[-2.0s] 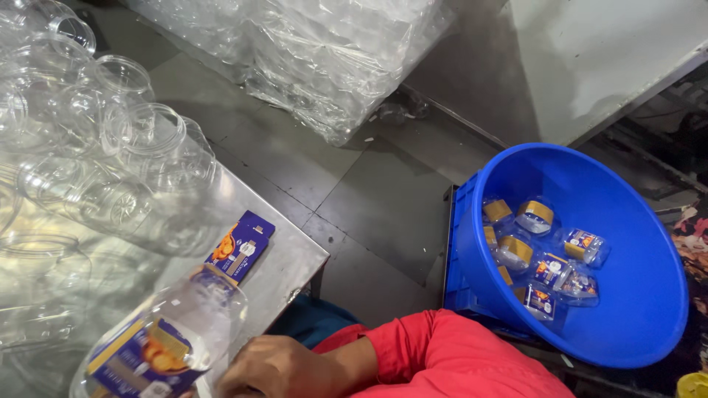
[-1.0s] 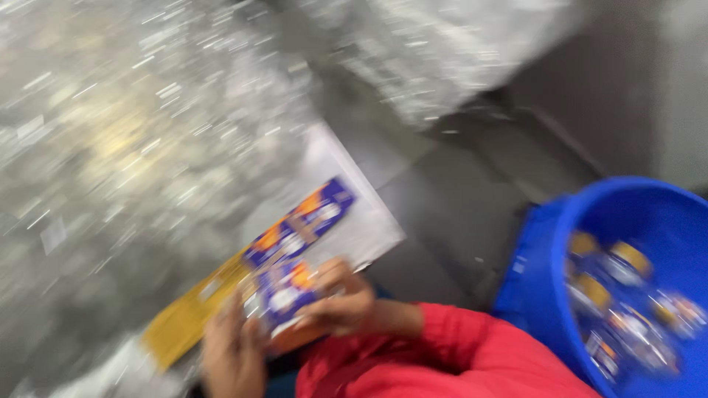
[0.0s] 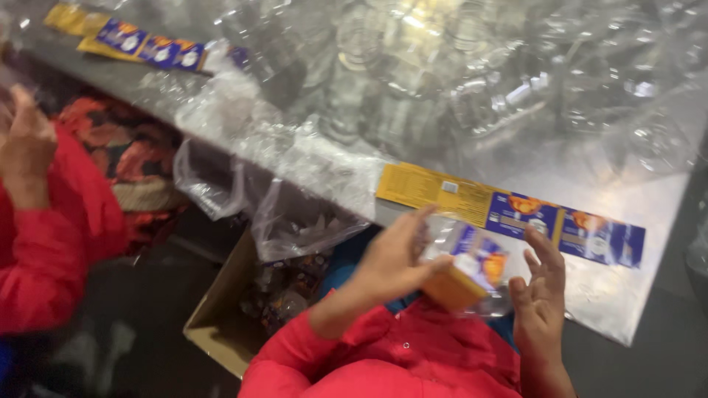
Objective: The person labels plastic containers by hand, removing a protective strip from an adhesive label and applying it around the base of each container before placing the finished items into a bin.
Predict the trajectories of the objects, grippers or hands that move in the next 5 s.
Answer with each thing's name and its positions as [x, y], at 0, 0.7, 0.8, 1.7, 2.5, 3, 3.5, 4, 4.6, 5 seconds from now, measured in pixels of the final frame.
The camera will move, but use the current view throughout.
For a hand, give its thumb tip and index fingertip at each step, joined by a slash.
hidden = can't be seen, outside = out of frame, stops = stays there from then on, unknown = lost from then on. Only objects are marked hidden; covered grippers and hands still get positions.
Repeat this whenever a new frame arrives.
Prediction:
clear plastic jar with purple and yellow label: [467, 263] [200, 300] [200, 300] hidden hidden hidden hidden hidden hidden hidden
purple and yellow label: [520, 216] [530, 212] [507, 221] [496, 232] [555, 264] [534, 281] [519, 283] [466, 281] [456, 283] [471, 279]
small white backing strip: hidden hidden hidden hidden hidden hidden hidden [407, 249] [425, 267] [330, 245]
left hand: [452, 259]/[437, 202] [339, 231]/[320, 207] [381, 240]/[377, 210] [427, 241]/[428, 237] [407, 249]/[407, 245] [442, 262]/[442, 248] [451, 271]/[457, 257] [424, 230]/[429, 229] [437, 252]/[443, 247] [328, 224]/[337, 229]
right hand: [513, 273]/[538, 238] [452, 227]/[448, 217] [457, 245]/[454, 234] [465, 270]/[464, 263] outside/[698, 289] [458, 284]/[458, 270] [469, 288]/[465, 275] [476, 272]/[472, 264] [464, 275]/[458, 263] [483, 269]/[478, 258]

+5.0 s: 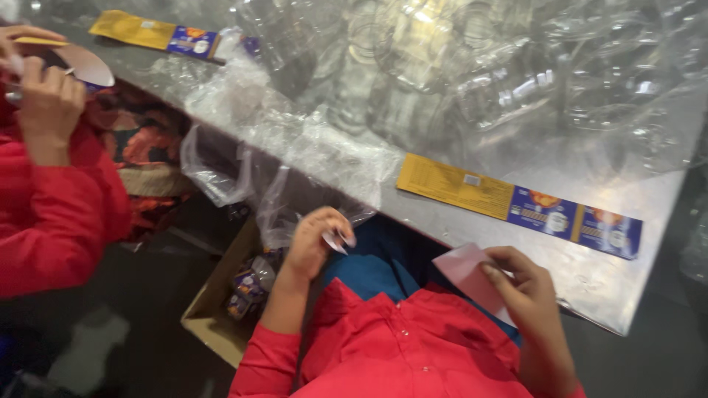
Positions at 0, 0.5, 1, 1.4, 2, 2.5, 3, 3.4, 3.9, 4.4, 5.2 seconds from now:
clear plastic jar: [420, 46] [420, 46] [420, 46] [420, 46] [381, 61] [436, 237] [465, 322] [463, 319] [458, 211] [478, 205] [458, 215]
purple and yellow label: [476, 279] [479, 286] [471, 293] [457, 267] [491, 339] [506, 302] [477, 327] [475, 321] [436, 192] [488, 204] [496, 218]
small white backing strip: [335, 240] [309, 197] hidden hidden hidden hidden hidden hidden hidden hidden hidden
left hand: [334, 219]/[343, 225] [308, 201]/[305, 194] [360, 224]/[352, 203] [454, 255]/[467, 218] [415, 124]/[393, 101] [393, 221]/[397, 186] [429, 313]/[473, 266] [421, 318]/[463, 261] [407, 214]/[415, 170] [468, 234]/[423, 181] [470, 246]/[443, 203]
right hand: [487, 269]/[483, 258] [495, 273]/[491, 262] [483, 280]/[469, 270] [475, 287]/[478, 262] [566, 317]/[551, 294] [542, 291]/[530, 275] [497, 311]/[487, 302] [497, 304]/[487, 296] [489, 271]/[502, 257] [476, 266]/[491, 256] [500, 252]/[536, 215]

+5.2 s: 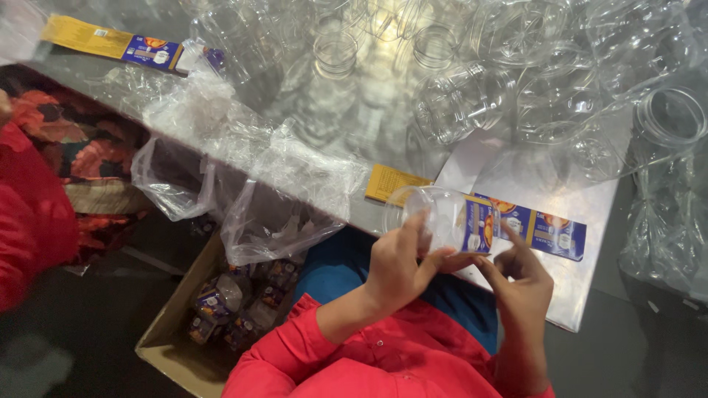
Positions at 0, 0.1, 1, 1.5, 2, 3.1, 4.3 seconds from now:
clear plastic jar: [442, 223] [444, 226] [201, 304] hidden hidden hidden hidden
purple and yellow label: [476, 226] [482, 222] [182, 317] hidden hidden hidden hidden
purple and yellow label: [467, 166] [469, 166] [457, 196] [450, 215] [462, 254] [424, 273] [487, 301]
left hand: [452, 253]/[426, 213] [464, 273]/[443, 232] [335, 269]/[326, 248] [404, 272]/[408, 261] [413, 274]/[413, 262] [416, 270]/[419, 264] [450, 297]/[459, 277]

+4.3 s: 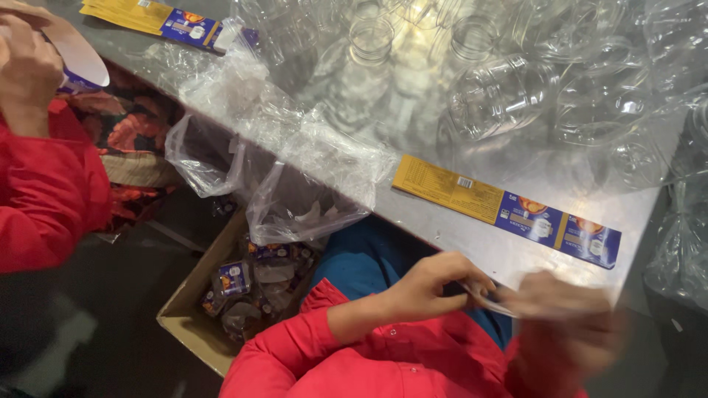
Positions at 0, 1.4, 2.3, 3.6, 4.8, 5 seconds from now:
clear plastic jar: [503, 97] [503, 97] [503, 97] [444, 240] [454, 330] [452, 326]
purple and yellow label: [503, 304] [446, 284] [452, 303] [528, 336] [460, 329] [455, 323]
left hand: [464, 297]/[476, 277] [427, 241]/[432, 250] [432, 281]/[450, 257] [435, 218]/[428, 184] [413, 325]/[465, 274] [414, 325]/[462, 268]
right hand: [572, 312]/[564, 307] [461, 283]/[460, 272] [447, 273]/[433, 252] outside/[460, 386] [487, 319]/[475, 308] [492, 324]/[479, 312]

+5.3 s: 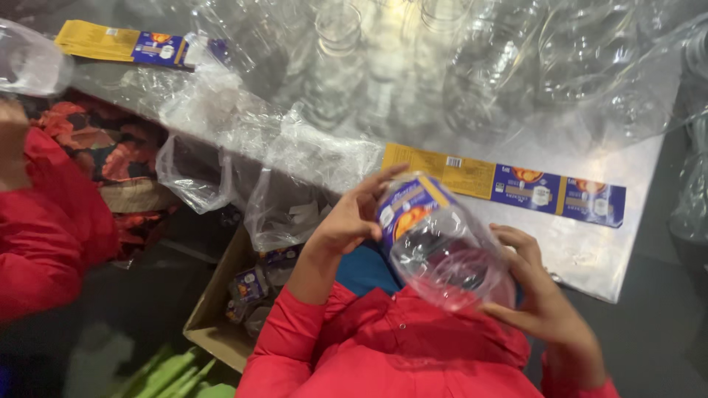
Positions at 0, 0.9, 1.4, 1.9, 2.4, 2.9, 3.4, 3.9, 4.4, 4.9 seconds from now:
clear plastic jar: [442, 243] [467, 208] [449, 201] [375, 208] [237, 275] stops
purple and yellow label: [412, 208] [490, 207] [487, 198] [392, 201] [237, 269] stops
purple and yellow label: hidden hidden [458, 141] [452, 248] [433, 235] [404, 200] [402, 217] [412, 223] [408, 224] [490, 207]
left hand: [383, 239]/[408, 169] [450, 214]/[445, 174] [462, 233]/[461, 193] [361, 223]/[330, 184] [322, 257]/[290, 230] [420, 252]/[427, 238] [410, 254]/[413, 246] [399, 248]/[404, 247] [443, 286]/[441, 254] [465, 301]/[454, 250]
right hand: [486, 295]/[488, 246] [490, 248]/[501, 246] [496, 234]/[520, 207] [505, 227]/[506, 212] [485, 269]/[492, 264] [424, 270]/[427, 264] [425, 268]/[425, 256] [438, 266]/[432, 257] [512, 278]/[506, 266] [551, 279]/[554, 275]

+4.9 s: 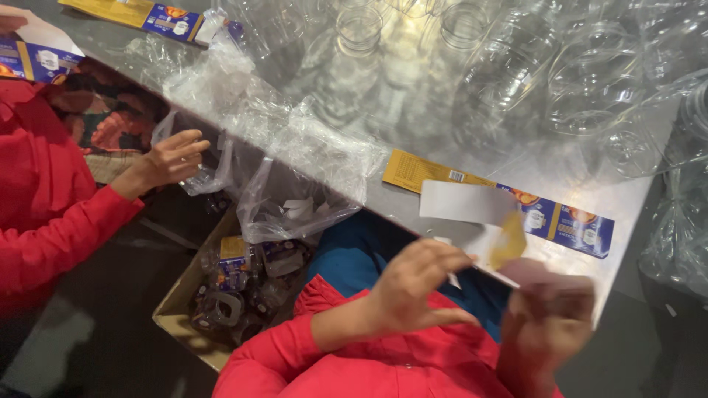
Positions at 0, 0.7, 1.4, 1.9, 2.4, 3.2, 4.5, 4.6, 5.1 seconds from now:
clear plastic jar: hidden hidden hidden hidden hidden hidden [264, 94] [350, 180] [429, 317]
purple and yellow label: [498, 221] [549, 275] [440, 287] [443, 277] [430, 275] [462, 290] [429, 360] [466, 325] [446, 314]
left hand: [467, 309]/[464, 257] [419, 248]/[424, 238] [438, 263]/[437, 247] [410, 231]/[413, 226] [391, 222]/[390, 217] [292, 197]/[294, 189] [262, 91]/[251, 77] [328, 170]/[326, 145] [393, 295]/[433, 262]
right hand: [551, 296]/[553, 293] [684, 338]/[691, 315] [443, 274]/[442, 259] [448, 262]/[444, 252] [442, 267]/[439, 261] [475, 272]/[464, 255] [464, 353]/[448, 341] [501, 315]/[489, 308] [470, 294]/[460, 289]

